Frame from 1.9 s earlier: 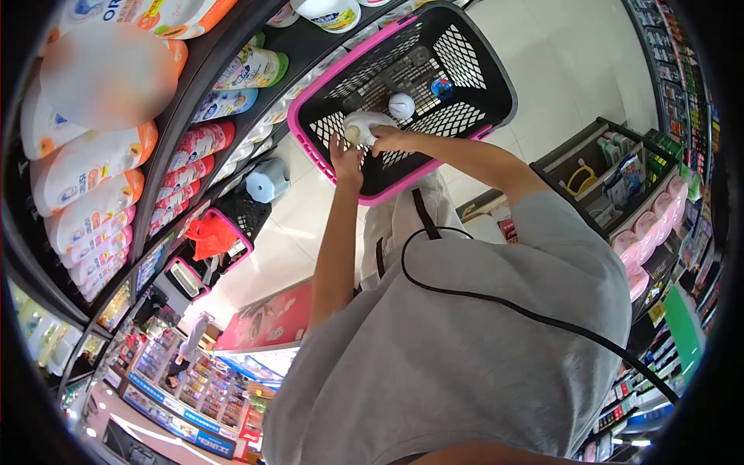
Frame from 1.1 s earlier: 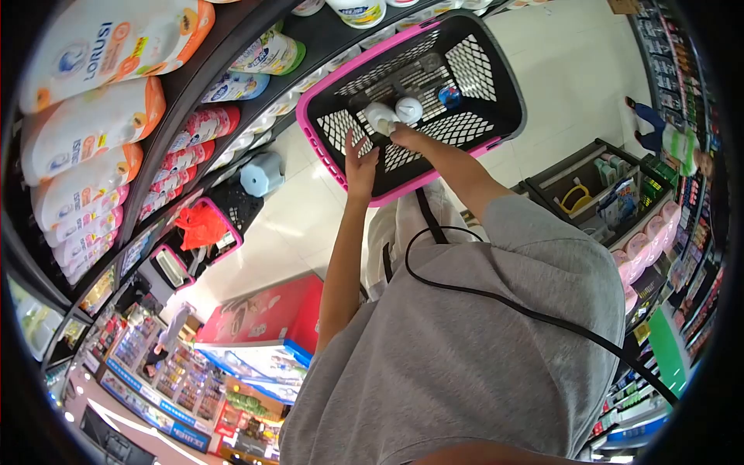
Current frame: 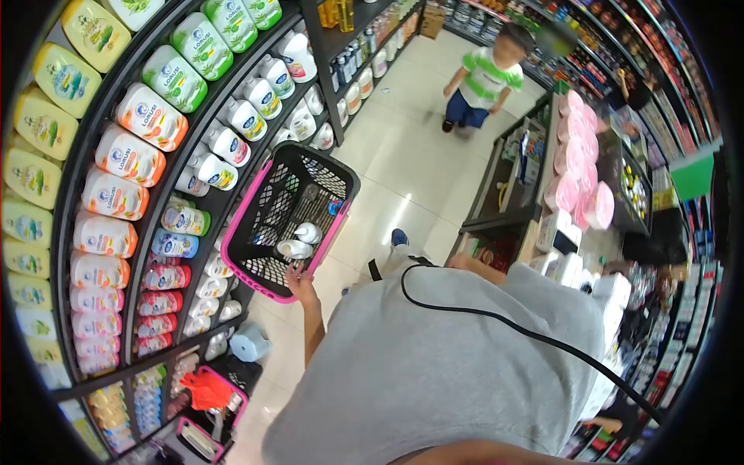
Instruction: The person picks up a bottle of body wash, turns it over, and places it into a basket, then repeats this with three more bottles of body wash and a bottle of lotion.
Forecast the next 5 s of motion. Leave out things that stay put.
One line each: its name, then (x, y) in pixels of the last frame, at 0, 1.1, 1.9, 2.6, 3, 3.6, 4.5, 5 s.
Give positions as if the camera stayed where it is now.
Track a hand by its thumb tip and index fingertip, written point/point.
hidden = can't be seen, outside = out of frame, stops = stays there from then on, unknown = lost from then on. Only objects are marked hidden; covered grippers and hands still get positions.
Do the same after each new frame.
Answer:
left hand: (306, 271)/(291, 264) (375, 242)/(376, 245) (411, 182)/(409, 186) (390, 109)/(387, 111) (374, 96)/(362, 103) (355, 97)/(346, 93) (357, 94)/(349, 90) (366, 98)/(359, 90)
right hand: (450, 270)/(450, 268) (435, 131)/(433, 136) (471, 90)/(468, 95) (442, 73)/(440, 75) (385, 86)/(382, 87) (356, 90)/(355, 88) (359, 89)/(355, 86) (366, 91)/(363, 89)

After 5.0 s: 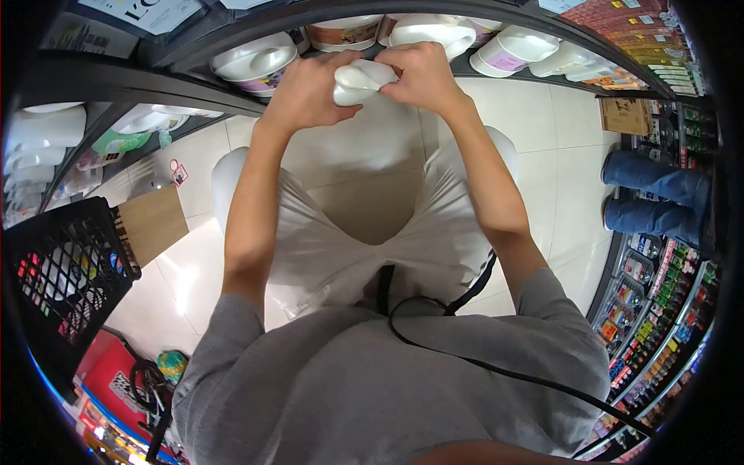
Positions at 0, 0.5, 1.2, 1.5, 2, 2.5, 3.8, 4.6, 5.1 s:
white Litao bottle with peach label: (363, 81) (374, 138) (381, 169) (389, 163) (344, 194) (310, 348) hidden (42, 317) (78, 276)
left hand: (354, 104)/(361, 57) (387, 127)/(387, 72) (343, 107)/(371, 113) (368, 119)/(386, 110) (250, 164)/(285, 137) (177, 322)/(231, 287) unknown
right hand: (384, 82)/(381, 66) (416, 88)/(390, 97) (424, 108)/(399, 114) (423, 113)/(402, 113) (356, 121)/(338, 125) (210, 345)/(248, 307) unknown

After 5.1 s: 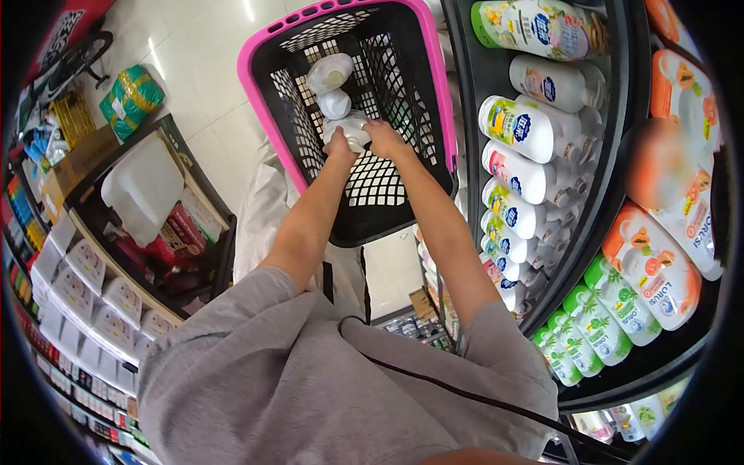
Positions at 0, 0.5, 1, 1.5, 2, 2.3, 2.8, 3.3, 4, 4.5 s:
left hand: (334, 128)/(340, 132) (336, 125)/(348, 123) (327, 203)/(335, 180) (161, 233)/(169, 222) (105, 180)/(118, 161) (79, 129)/(92, 115) (69, 96)/(77, 98) unknown
right hand: (374, 144)/(364, 130) (387, 177)/(379, 163) (373, 228)/(371, 220) (329, 226)/(339, 214) (295, 195)/(306, 186) (262, 106)/(274, 88) (231, 13)/(238, 2) (203, 4)/(215, 0) (356, 6)/(366, 8) (384, 6)/(392, 3)

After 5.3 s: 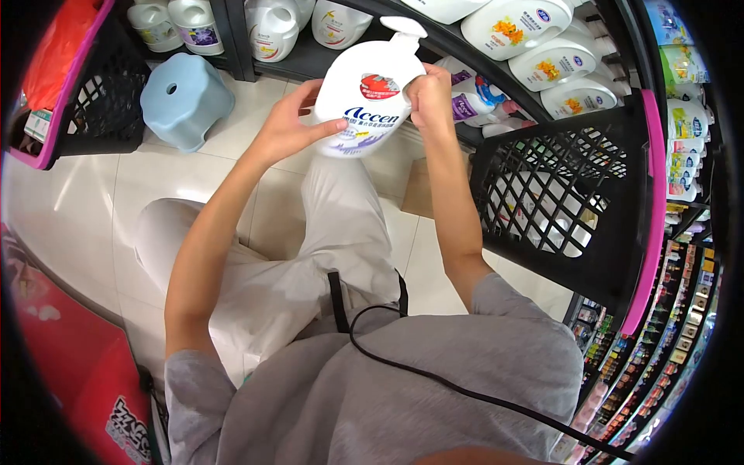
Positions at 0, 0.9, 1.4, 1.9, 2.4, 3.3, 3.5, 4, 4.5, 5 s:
white Accen pump bottle: (366, 99) (322, 147) (173, 441) hidden hidden (696, 226) (646, 187) (577, 170) (561, 183) (575, 188)
left hand: (342, 122)/(319, 80) (299, 156)/(323, 152) (86, 392)/(204, 268) unknown
right hand: (411, 86)/(399, 79) (383, 122)/(388, 125) unknown

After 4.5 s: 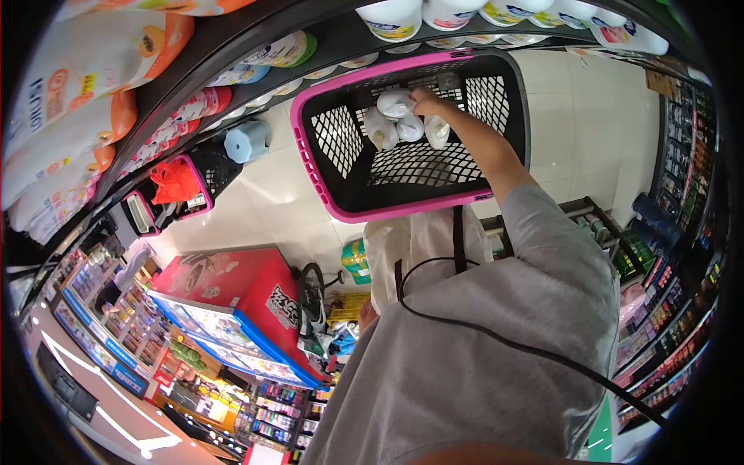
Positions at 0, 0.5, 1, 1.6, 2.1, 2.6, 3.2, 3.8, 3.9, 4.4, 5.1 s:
left hand: (375, 302)/(378, 295) (354, 263)/(356, 256) (374, 248)/(371, 244) (439, 214)/(432, 210) (493, 204)/(485, 199) (576, 128)/(571, 130) (617, 111)/(612, 109) (670, 139)/(666, 135) (673, 134)/(670, 130) (689, 103)/(689, 93) (687, 95)/(690, 80)
right hand: (412, 111)/(410, 103) (490, 126)/(486, 119) (519, 264)/(517, 268) (553, 251)/(548, 247) (565, 261)/(560, 259) (611, 247)/(607, 245) (613, 230)/(610, 228) (668, 194)/(665, 193) (680, 184)/(677, 182) (684, 137)/(683, 136) (676, 73)/(671, 67)

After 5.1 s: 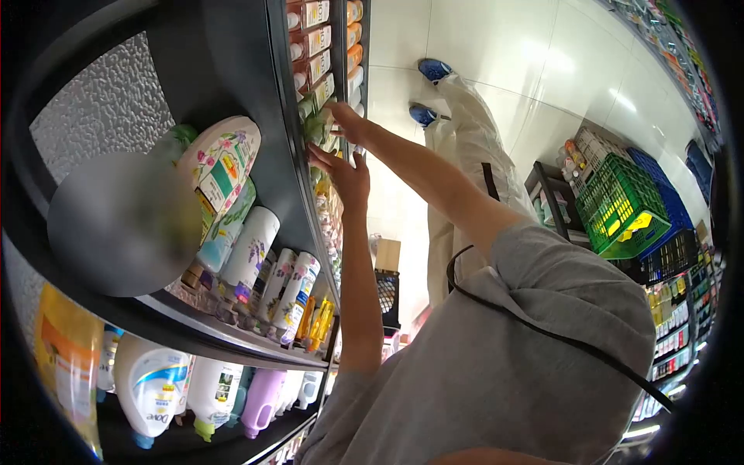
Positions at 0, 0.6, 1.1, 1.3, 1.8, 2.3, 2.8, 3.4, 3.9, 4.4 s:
green rectangular pump bottle: (322, 128) (367, 136) (448, 311) (450, 331) (433, 348) (407, 357) (393, 361) (381, 340) (379, 314) (384, 301)
left hand: (355, 152)/(309, 145) (395, 193)/(360, 177) (423, 300)/(428, 293) (433, 320)/(435, 313) (425, 327)/(422, 320) (416, 341)/(410, 336) (414, 350)/(411, 344) (396, 350)/(394, 345) (380, 319)/(382, 313) (381, 328)/(383, 325)
right hand: (323, 105)/(320, 108) (364, 120)/(358, 126) (429, 324)/(434, 321) (437, 352)/(442, 343) (422, 375)/(423, 371) (408, 375)/(401, 372) (397, 366)/(387, 364) (382, 343)/(374, 342) (382, 304)/(375, 303) (385, 296)/(380, 295)

